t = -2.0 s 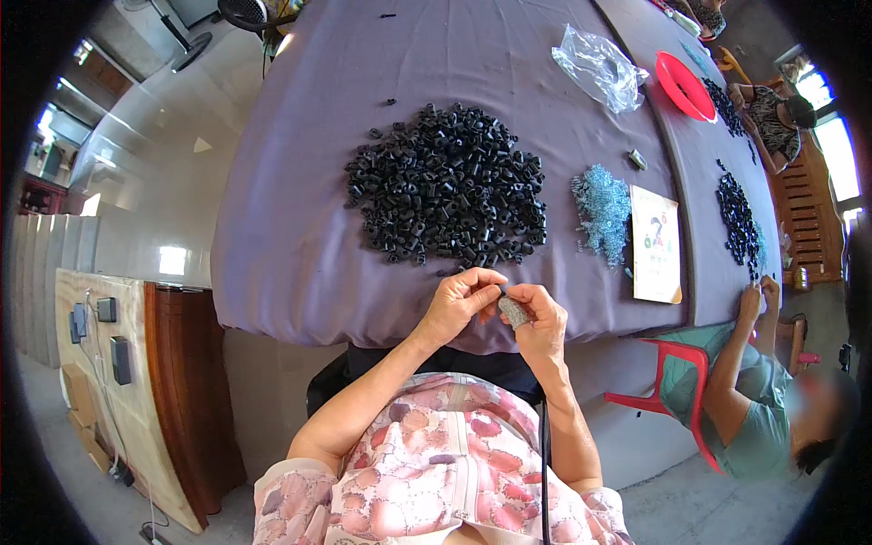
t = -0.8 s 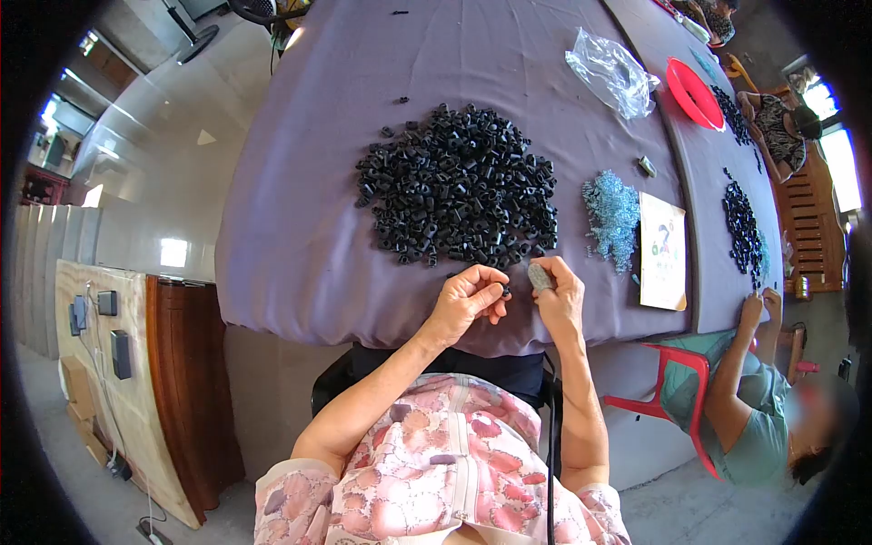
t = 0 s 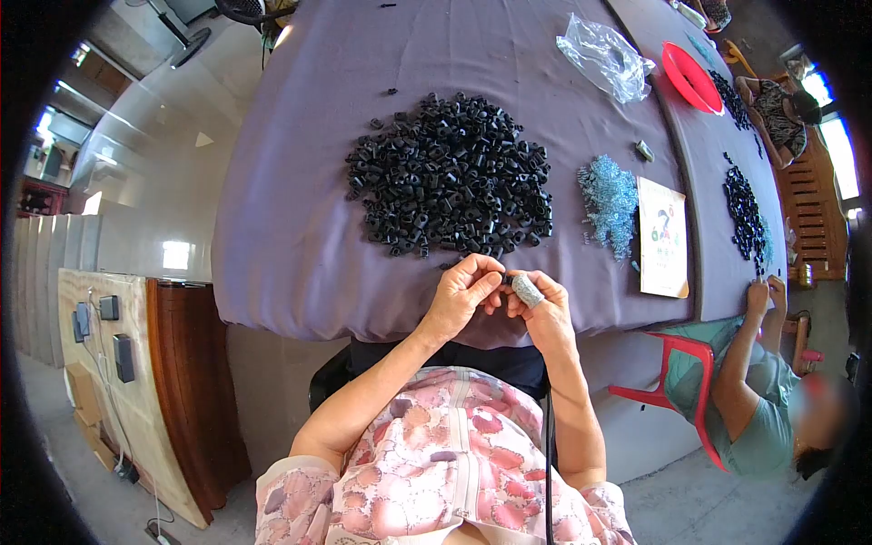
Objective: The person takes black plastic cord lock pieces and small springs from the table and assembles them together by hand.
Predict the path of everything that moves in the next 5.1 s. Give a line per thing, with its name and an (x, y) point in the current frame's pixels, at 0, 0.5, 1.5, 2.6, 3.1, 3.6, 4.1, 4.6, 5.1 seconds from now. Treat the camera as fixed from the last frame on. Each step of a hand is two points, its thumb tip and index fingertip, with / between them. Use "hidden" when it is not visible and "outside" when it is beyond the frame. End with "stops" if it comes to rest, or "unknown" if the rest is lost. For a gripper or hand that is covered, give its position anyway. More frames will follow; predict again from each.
black plastic cord lock: (505, 279) (502, 280) (507, 284) (504, 288) (505, 288) (506, 294) (508, 298) hidden hidden
left hand: (496, 275)/(501, 271) (495, 275)/(499, 270) (500, 282)/(504, 277) (500, 285)/(502, 284) (499, 285)/(502, 285) (503, 292)/(504, 292) (505, 295)/(506, 299) stops
right hand: (519, 281)/(509, 274) (531, 278)/(524, 278) (518, 289)/(513, 279) (512, 295)/(512, 291) (508, 289)/(516, 290) (507, 299)/(519, 301) (504, 304)/(517, 305) (503, 307)/(515, 307) (507, 311)/(511, 305)

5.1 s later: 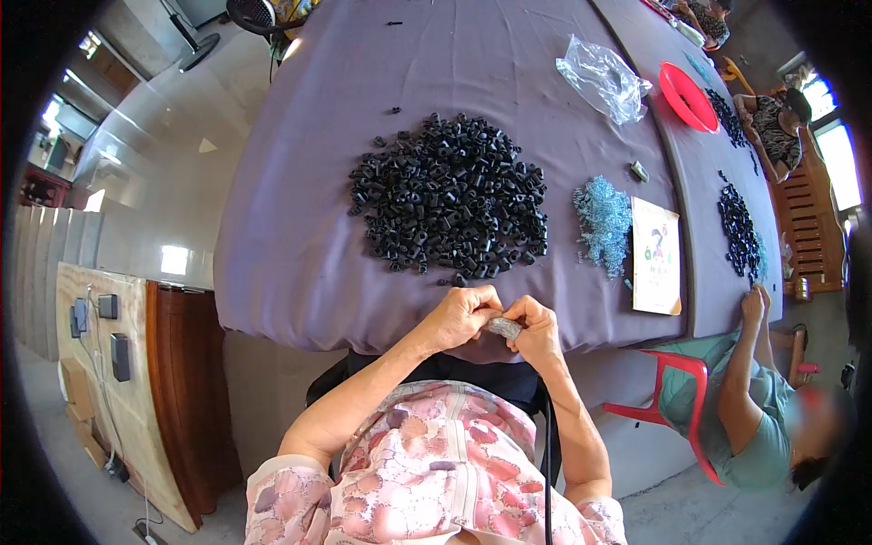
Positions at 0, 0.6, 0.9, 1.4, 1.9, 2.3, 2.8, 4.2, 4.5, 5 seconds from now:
left hand: (497, 312)/(498, 318) (500, 305)/(500, 308) (500, 308)/(499, 311) (500, 313)/(501, 317) (499, 305)/(501, 297) (496, 293)/(502, 293) (501, 302)/(505, 296) (501, 315)/(504, 310) stops
right hand: (502, 327)/(506, 321) (501, 314)/(509, 314) (497, 316)/(507, 318) (492, 321)/(506, 323) (487, 327)/(489, 298) (498, 316)/(503, 293) (500, 316)/(507, 297) (516, 312)/(519, 295) stops

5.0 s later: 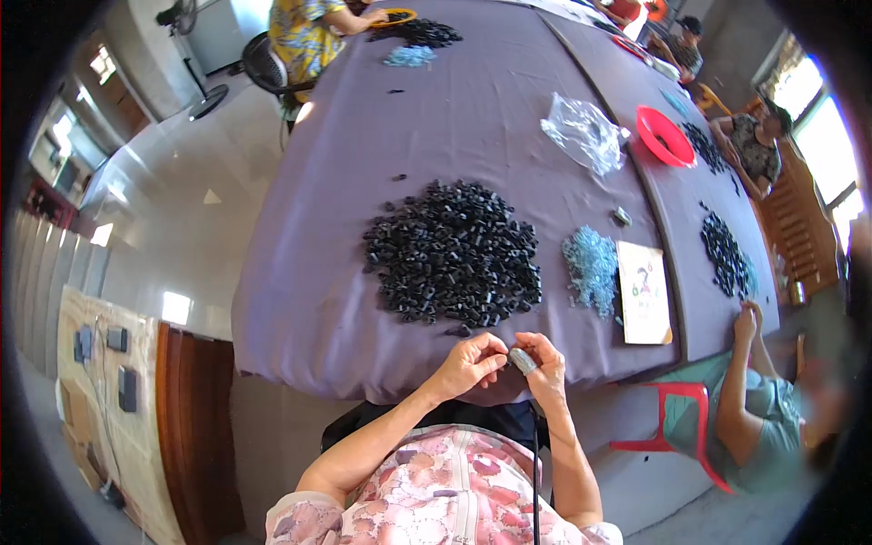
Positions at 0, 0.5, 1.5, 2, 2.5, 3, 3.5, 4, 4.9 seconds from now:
black plastic cord lock: (508, 358) (505, 364) (365, 317) (353, 308) stops
left hand: (504, 359)/(506, 353) (502, 358)/(503, 354) (362, 307)/(363, 308) (347, 300)/(346, 294) (337, 300)/(340, 298) (338, 297)/(341, 298) (387, 307)/(393, 305) (389, 265)/(391, 261) (389, 203)/(391, 199)
right hand: (513, 354)/(516, 339) (562, 322)/(565, 313) (567, 322)/(567, 315) (569, 328)/(567, 316) (574, 327)/(570, 314) (567, 317)/(563, 301) (564, 313)/(562, 299) stops

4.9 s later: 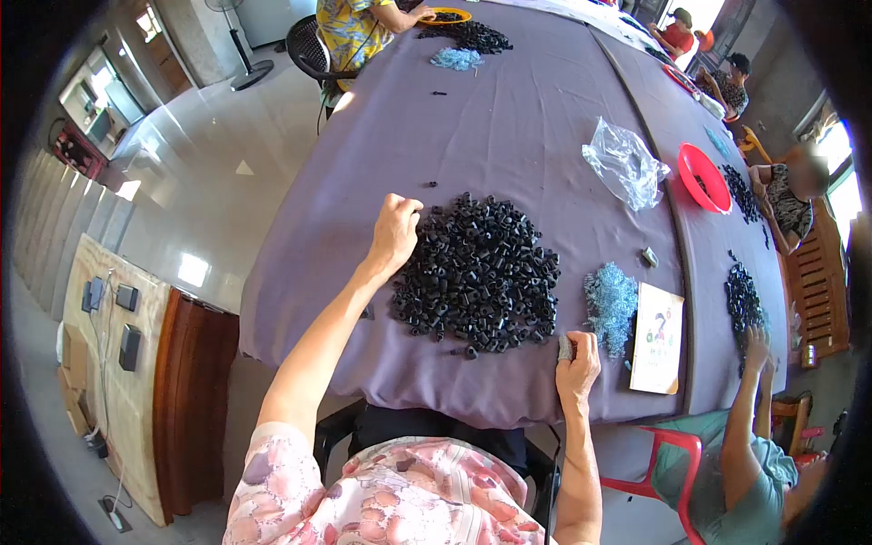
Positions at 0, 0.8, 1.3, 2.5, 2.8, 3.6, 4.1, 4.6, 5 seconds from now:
black plastic cord lock: (418, 210) (454, 340) (467, 353) (462, 369) (463, 368) (464, 373) (463, 389) (445, 340) (448, 351)
left hand: (414, 212)/(417, 207) (450, 336)/(459, 331) (457, 352)/(463, 341) (458, 369)/(465, 362) (457, 368)/(463, 361) (461, 374)/(468, 369) (458, 387)/(466, 382) (438, 341)/(441, 332) (443, 351)/(445, 344)
right hand: (571, 347)/(572, 337) (573, 350)/(572, 338) (509, 373)/(507, 360) (481, 383)/(479, 369) (484, 385)/(479, 369) (483, 390)/(478, 374) (463, 398)/(470, 389) (451, 364)/(456, 362) (455, 369)/(461, 364)

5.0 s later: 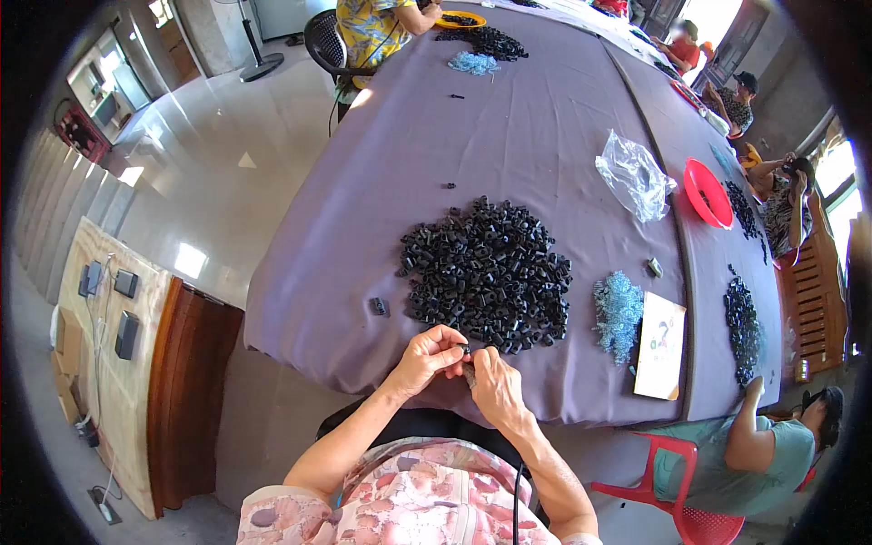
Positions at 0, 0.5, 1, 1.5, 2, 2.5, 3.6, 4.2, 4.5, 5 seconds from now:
black plastic cord lock: (466, 350) (489, 364) (492, 368) (489, 369) (491, 370) (492, 373) hidden hidden hidden hidden
left hand: (460, 350)/(462, 344) (485, 363)/(486, 358) (487, 367)/(489, 365) (485, 367)/(487, 366) (487, 371)/(488, 370) (488, 373)/(488, 372) (489, 373)/(487, 378) (490, 379)/(487, 383) stops
right hand: (470, 369)/(477, 364) (493, 376)/(491, 366) (495, 376)/(496, 372) (491, 380)/(491, 372) (494, 379)/(494, 372) (493, 379)/(497, 378) (488, 384)/(496, 385) (488, 387)/(496, 388) (486, 393)/(495, 392) (483, 391)/(493, 395)

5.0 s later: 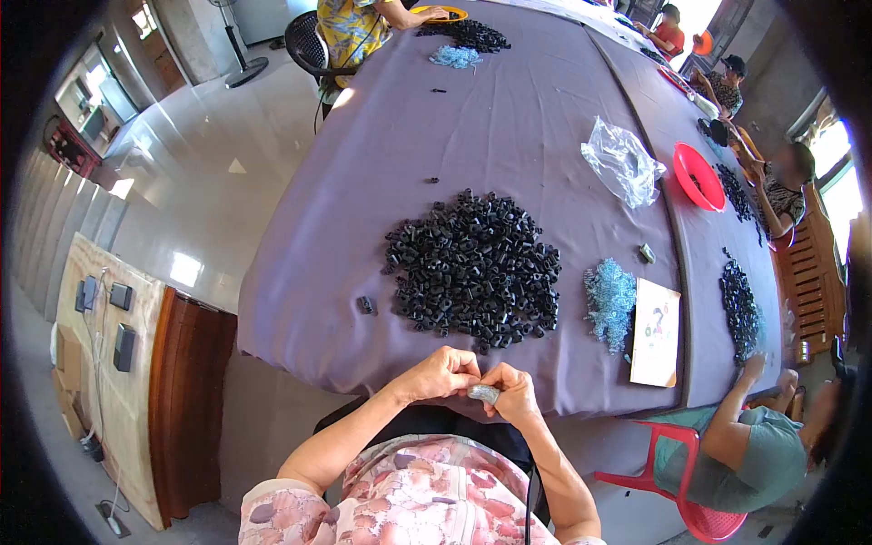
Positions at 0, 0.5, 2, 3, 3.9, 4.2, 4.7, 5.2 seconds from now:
left hand: (480, 381)/(478, 384) (478, 371)/(477, 376) (479, 376)/(476, 379) (477, 375)/(476, 379) (476, 374)/(483, 367) (472, 372)/(473, 363) (470, 367)/(472, 361) (467, 359)/(468, 356)
right hand: (475, 386)/(484, 389) (479, 380)/(486, 381) (478, 384)/(484, 385) (475, 382)/(483, 385) (471, 383)/(480, 381) (467, 383)/(478, 381) (468, 380)/(475, 375) (479, 376)/(478, 366)

